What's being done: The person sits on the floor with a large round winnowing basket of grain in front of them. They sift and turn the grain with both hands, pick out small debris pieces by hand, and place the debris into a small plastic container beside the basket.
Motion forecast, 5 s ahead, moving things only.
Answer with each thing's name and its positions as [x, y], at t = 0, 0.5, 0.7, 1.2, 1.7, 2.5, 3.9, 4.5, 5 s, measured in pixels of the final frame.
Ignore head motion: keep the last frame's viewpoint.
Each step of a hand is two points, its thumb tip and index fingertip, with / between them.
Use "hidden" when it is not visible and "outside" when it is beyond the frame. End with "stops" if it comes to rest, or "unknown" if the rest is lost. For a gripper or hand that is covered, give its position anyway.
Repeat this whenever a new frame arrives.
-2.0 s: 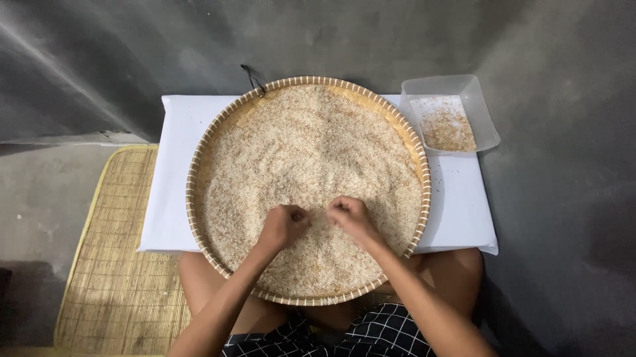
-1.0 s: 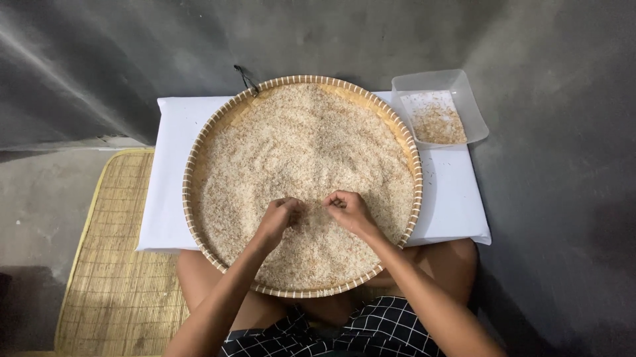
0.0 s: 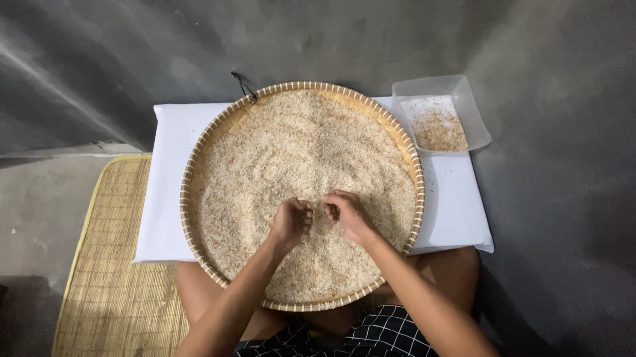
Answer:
left hand: [304, 204]/[309, 204] [389, 134]/[395, 139] [434, 107]/[418, 99] [304, 187]/[298, 165] [328, 273]/[317, 211] [308, 247]/[300, 206] [280, 143]/[280, 139] [305, 224]/[300, 202] [301, 299]/[289, 223]
right hand: [323, 196]/[324, 202] [408, 140]/[403, 148] [444, 101]/[437, 99] [331, 201]/[340, 175] [326, 261]/[316, 214] [327, 236]/[324, 203] [340, 144]/[342, 142] [337, 214]/[335, 201] [345, 297]/[341, 221]

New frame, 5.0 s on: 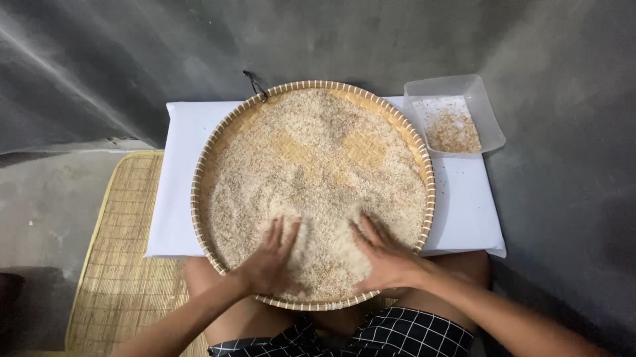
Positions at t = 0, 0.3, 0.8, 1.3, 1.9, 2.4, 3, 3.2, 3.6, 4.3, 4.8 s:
left hand: [310, 296]/[300, 220] [326, 275]/[323, 209] [291, 193]/[292, 155] [329, 287]/[321, 222] [287, 138]/[265, 116] [293, 129]/[309, 134] [331, 265]/[321, 207] [293, 211]/[288, 167] [297, 123]/[274, 108] [302, 119]/[323, 130] [323, 161]/[322, 164]
right hand: [354, 295]/[351, 219] [333, 275]/[333, 218] [350, 191]/[348, 166] [334, 267]/[334, 221] [344, 138]/[362, 112] [338, 136]/[332, 146] [343, 264]/[339, 213] [361, 208]/[358, 166] [335, 143]/[359, 107] [338, 121]/[334, 126] [322, 170]/[321, 168]

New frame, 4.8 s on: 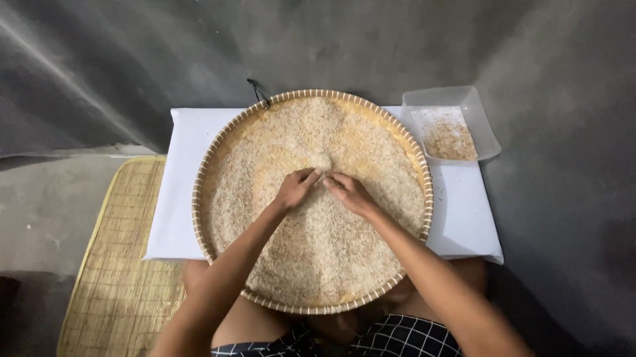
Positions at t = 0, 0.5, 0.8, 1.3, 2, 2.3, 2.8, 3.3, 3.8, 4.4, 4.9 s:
left hand: [324, 170]/[322, 172] [317, 285]/[324, 221] [291, 206]/[302, 160] [286, 270]/[272, 224] [301, 189]/[293, 134] [278, 190]/[276, 155] [316, 279]/[300, 219] [288, 189]/[272, 140] [321, 137]/[318, 131] [327, 177]/[318, 168] [326, 293]/[316, 219]
right hand: [323, 179]/[322, 177] [355, 273]/[333, 222] [349, 204]/[325, 162] [365, 284]/[362, 226] [347, 181]/[345, 142] [357, 179]/[365, 155] [329, 263]/[336, 216] [358, 187]/[359, 146] [328, 146]/[333, 133] [327, 184]/[329, 170] [342, 285]/[335, 223]

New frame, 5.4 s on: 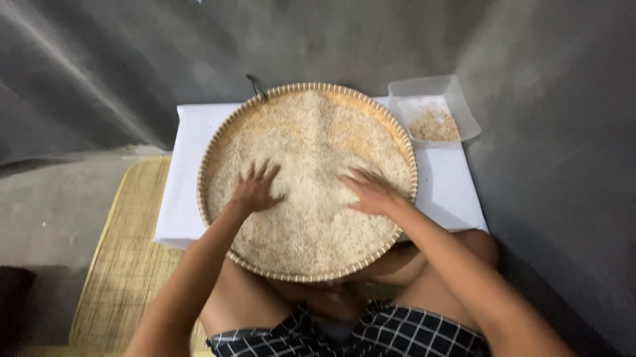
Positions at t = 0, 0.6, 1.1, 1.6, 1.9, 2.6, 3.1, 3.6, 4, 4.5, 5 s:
left hand: [283, 200]/[279, 165] [292, 282]/[289, 209] [300, 227]/[310, 176] [302, 224]/[310, 175] [302, 224]/[309, 175] [317, 256]/[316, 201] [319, 164]/[308, 137] [312, 188]/[308, 166] [304, 188]/[297, 164] [314, 270]/[315, 207] [294, 240]/[275, 202]
right hand: [349, 207]/[341, 176] [352, 264]/[345, 207] [336, 229]/[330, 190] [331, 237]/[333, 190] [328, 232]/[333, 193] [324, 234]/[321, 192] [316, 161]/[316, 138] [324, 176]/[328, 164] [338, 185]/[346, 167] [329, 261]/[324, 213] [346, 238]/[354, 202]

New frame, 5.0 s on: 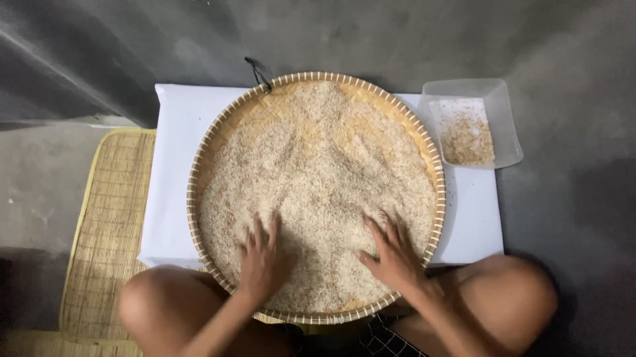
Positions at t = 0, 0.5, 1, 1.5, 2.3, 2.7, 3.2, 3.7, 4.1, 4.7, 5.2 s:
left hand: [297, 252]/[276, 209] [337, 258]/[306, 219] [306, 275]/[311, 225] [313, 279]/[312, 228] [312, 268]/[308, 222] [318, 288]/[307, 228] [291, 230]/[304, 191] [294, 208]/[316, 174] [318, 212]/[324, 213] [319, 193]/[324, 195] [315, 197]/[317, 198]
right hand: [356, 254]/[366, 213] [344, 257]/[341, 210] [347, 273]/[335, 224] [347, 278]/[338, 227] [343, 256]/[325, 213] [349, 258]/[345, 213] [353, 233]/[345, 193] [363, 212]/[350, 171] [357, 219]/[353, 212] [336, 221]/[335, 218] [359, 206]/[355, 197]

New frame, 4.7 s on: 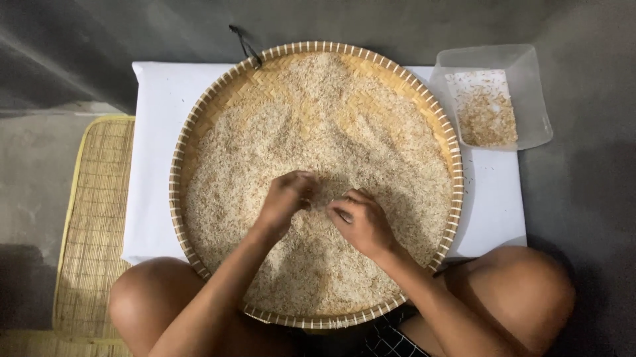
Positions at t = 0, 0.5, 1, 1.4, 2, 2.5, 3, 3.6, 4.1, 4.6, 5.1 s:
left hand: [312, 181]/[318, 182] [307, 186]/[310, 186] [311, 178]/[312, 177] [323, 189]/[323, 182] [303, 169]/[312, 169] [307, 173]/[316, 176] [313, 203]/[316, 200] [298, 197]/[300, 189] [284, 176]/[292, 178] [301, 196]/[300, 194] [305, 182]/[312, 178]
right hand: [332, 211]/[331, 208] [357, 194]/[353, 185] [342, 185]/[337, 178] [365, 173]/[361, 168] [344, 186]/[339, 182] [338, 195]/[334, 191] [348, 186]/[341, 181] [347, 177]/[343, 171] [346, 179]/[341, 172] [345, 192]/[334, 186] [335, 188]/[329, 186]

